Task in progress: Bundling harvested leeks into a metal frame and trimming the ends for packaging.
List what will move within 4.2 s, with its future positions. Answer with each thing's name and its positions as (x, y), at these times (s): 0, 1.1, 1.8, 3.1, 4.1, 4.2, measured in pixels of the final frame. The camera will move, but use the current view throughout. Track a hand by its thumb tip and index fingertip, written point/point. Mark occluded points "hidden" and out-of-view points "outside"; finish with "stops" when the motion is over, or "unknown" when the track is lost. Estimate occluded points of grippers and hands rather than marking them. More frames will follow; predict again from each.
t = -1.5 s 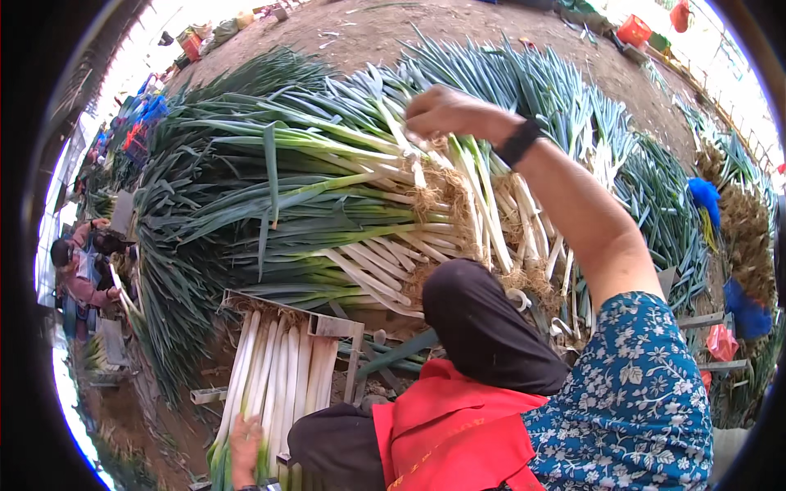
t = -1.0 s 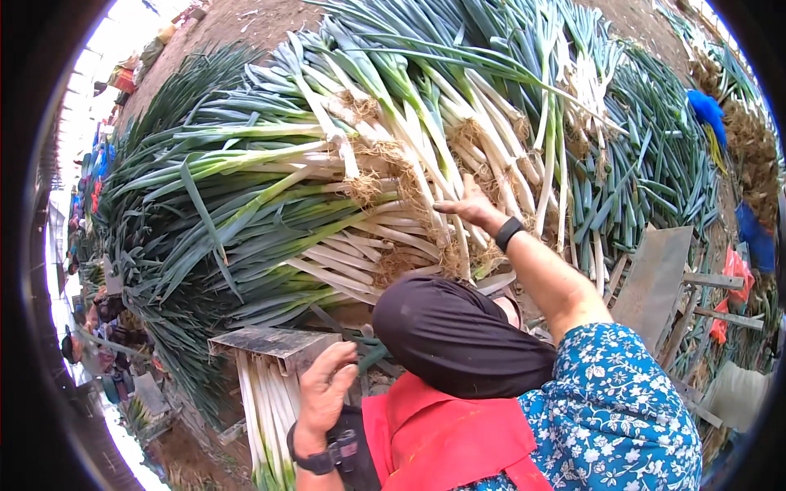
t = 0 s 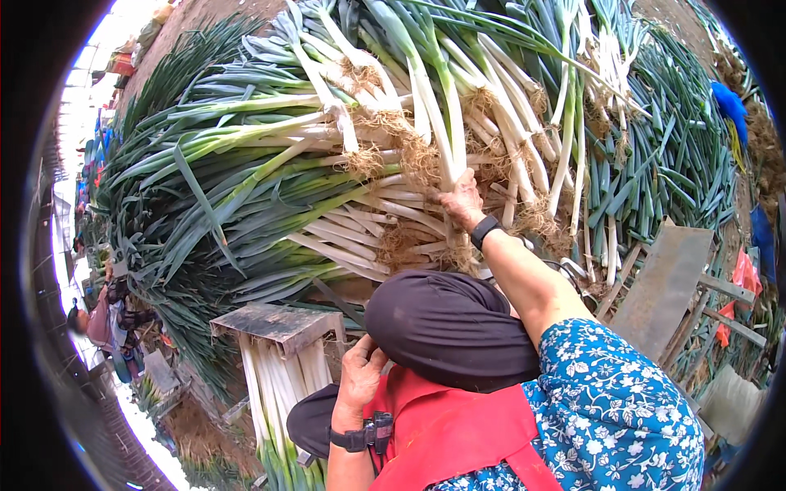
bunch of thick leeks: (447, 123) (544, 375) outside (282, 456) (295, 431) (294, 432)
left hand: (386, 346)/(388, 334) (576, 347)/(573, 283) outside (303, 474)/(283, 473) (324, 450)/(307, 443) (323, 451)/(305, 444)
right hand: (441, 195)/(459, 175) outside/(584, 468) (277, 416)/(244, 414) (285, 360)/(269, 365) (306, 339)/(296, 339) (307, 343)/(295, 343)

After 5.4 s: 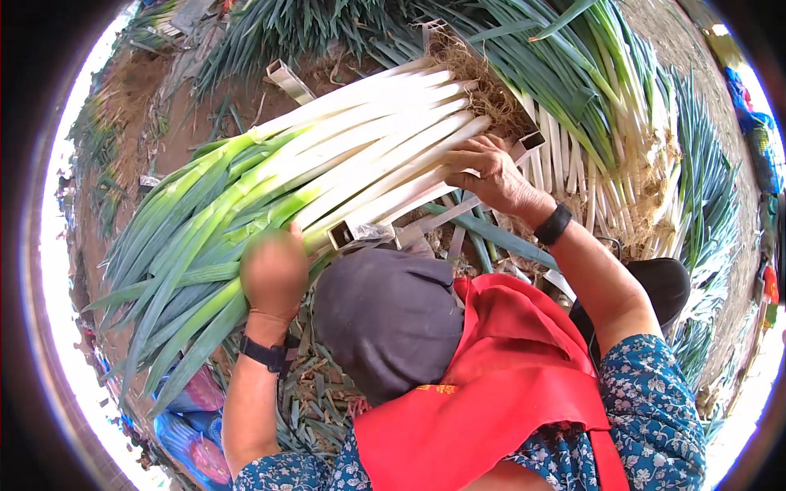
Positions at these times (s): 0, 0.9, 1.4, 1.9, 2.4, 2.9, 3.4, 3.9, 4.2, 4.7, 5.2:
long leek: hidden hidden hidden (284, 174) (275, 184) (321, 205) (317, 215) (309, 202) (309, 202) hidden hidden
long leek: hidden hidden hidden hidden hidden hidden hidden (260, 136) (276, 130) (304, 177) (306, 158)
left hand: (307, 256)/(293, 223) (307, 252)/(293, 220) (313, 253)/(297, 213) (343, 240)/(309, 189) (333, 240)/(316, 194) (330, 256)/(329, 222) (308, 233)/(300, 212) (325, 240)/(326, 212) (325, 241)/(329, 209) (320, 237)/(322, 211) (298, 177)/(298, 151)
right hand: (449, 179)/(445, 161) (482, 176)/(487, 189) (469, 164)/(463, 148) (466, 173)/(459, 154) (375, 148)/(348, 129) (387, 194)/(370, 165) (396, 178)/(391, 173) (364, 161)/(354, 143) (328, 123)/(326, 112) (383, 156)/(373, 153) (410, 126)/(407, 93)

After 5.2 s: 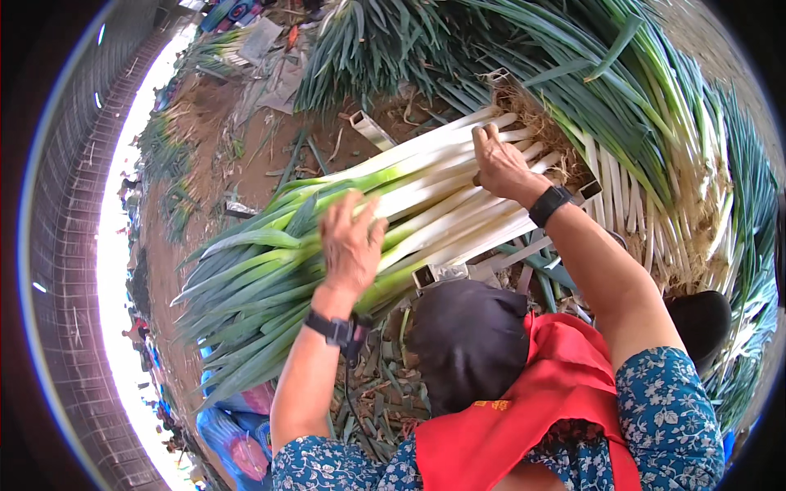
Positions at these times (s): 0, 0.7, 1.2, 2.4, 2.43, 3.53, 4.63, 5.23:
leek with a bent leaf: hidden hidden hidden hidden hidden (734, 139) (745, 240) (510, 229)
left hand: (381, 222)/(381, 199) (364, 222)/(356, 197) (462, 150)/(460, 127) (617, 306)/(614, 296) (616, 305)/(613, 295) (596, 300)/(585, 292) (680, 245)/(675, 239) (425, 161)/(437, 153)
right hand: (481, 174)/(476, 143) (463, 199)/(460, 182) unknown

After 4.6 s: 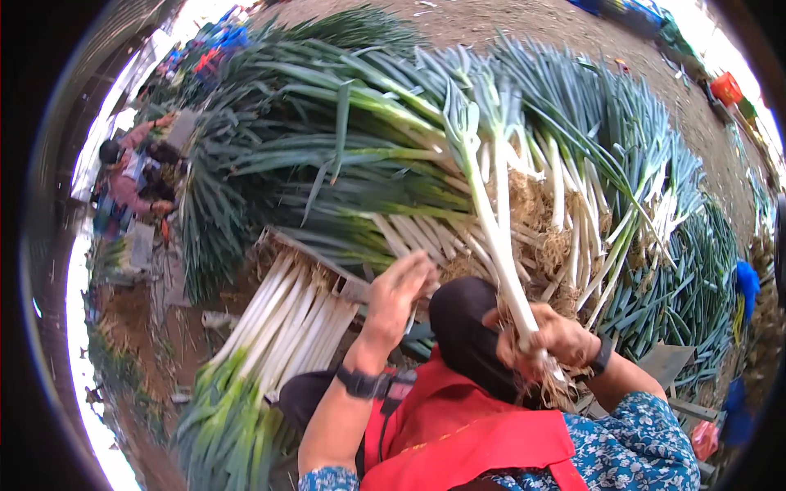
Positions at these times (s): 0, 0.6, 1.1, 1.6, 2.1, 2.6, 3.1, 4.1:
leek with a bent leaf: (481, 203) (238, 369) (204, 419) (248, 389) (252, 370) hidden hidden hidden
thick leek: hidden hidden hidden hidden hidden (519, 177) (411, 172) (255, 409)
left hand: (422, 269)/(429, 261) (202, 353)/(206, 345) (182, 448)/(185, 435) (257, 400)/(248, 390) (204, 454)/(193, 456) (255, 363)/(254, 355) (388, 328)/(375, 292) (246, 447)/(224, 426)
right hand: (528, 345)/(492, 322) (470, 298)/(452, 268) (257, 344)/(228, 339) (298, 319)/(285, 314) (389, 226)/(383, 203) (513, 269)/(512, 270) (514, 303)/(512, 277) (401, 292)/(396, 281)

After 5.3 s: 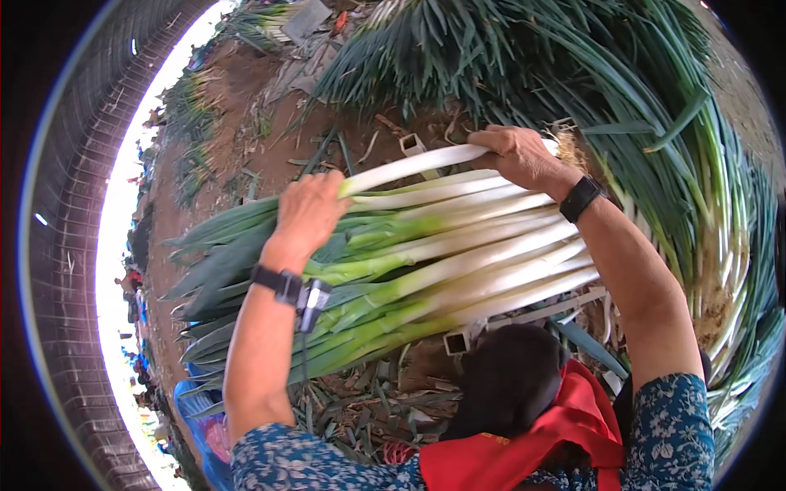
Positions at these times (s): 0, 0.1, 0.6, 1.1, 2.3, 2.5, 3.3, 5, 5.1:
thick leek: (356, 184) (360, 192) (383, 200) (389, 194) (382, 204) (382, 204) hidden hidden hidden
pair of leeks: hidden hidden hidden hidden hidden hidden (751, 269) (690, 454) (680, 465)
left hand: (344, 205)/(330, 189) (355, 203)/(337, 191) (377, 209)/(359, 193) (384, 206)/(368, 199) (371, 200)/(364, 197) (358, 197)/(353, 191) (589, 305)/(585, 289) (700, 367)/(709, 333) (696, 368)/(708, 327)
right hand: (478, 162)/(475, 143) (484, 165)/(482, 148) (490, 177)/(497, 172) (491, 175)/(510, 167) (467, 167)/(469, 159) (637, 165)/(642, 156) (713, 274)/(712, 278) outside/(624, 461) outside/(621, 463)

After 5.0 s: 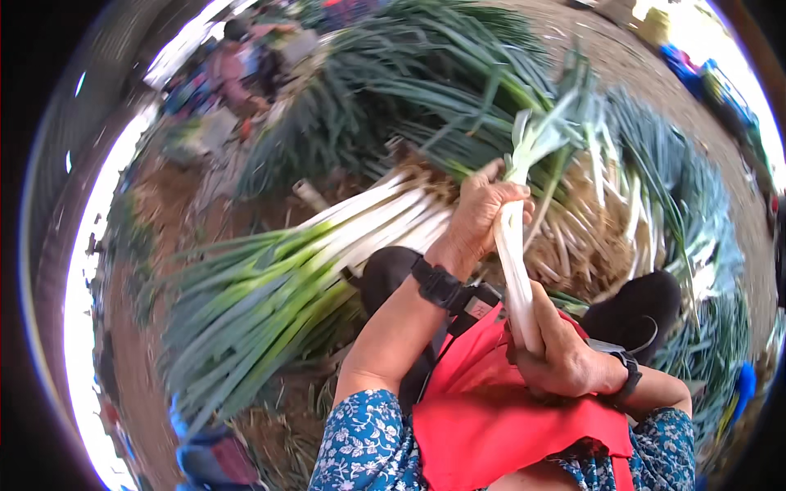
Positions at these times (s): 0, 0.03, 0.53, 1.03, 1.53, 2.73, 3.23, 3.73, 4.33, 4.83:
pair of leeks: (511, 203) (492, 204) (273, 250) (310, 230) (328, 223) (328, 223) hidden hidden hidden hidden
two leafy leeks: hidden hidden hidden hidden hidden (542, 189) (632, 185) (712, 299) (686, 310) (686, 310)
left hand: (518, 191)/(515, 174) (502, 187)/(496, 166) (253, 250)/(261, 242) (312, 241)/(299, 224) (308, 247)/(298, 232) (477, 260)/(479, 246) (506, 262)/(501, 250) (486, 258)/(480, 253) (473, 273)/(466, 272) (505, 273)/(495, 274)
right hand: (520, 353)/(511, 282) (513, 353)/(502, 280) (413, 224)/(386, 199) (390, 214)/(379, 195) (466, 161)/(459, 144) (522, 199)/(524, 199) (648, 172)/(634, 165) (717, 280)/(714, 283) (666, 277)/(670, 278) (670, 266)/(675, 265)

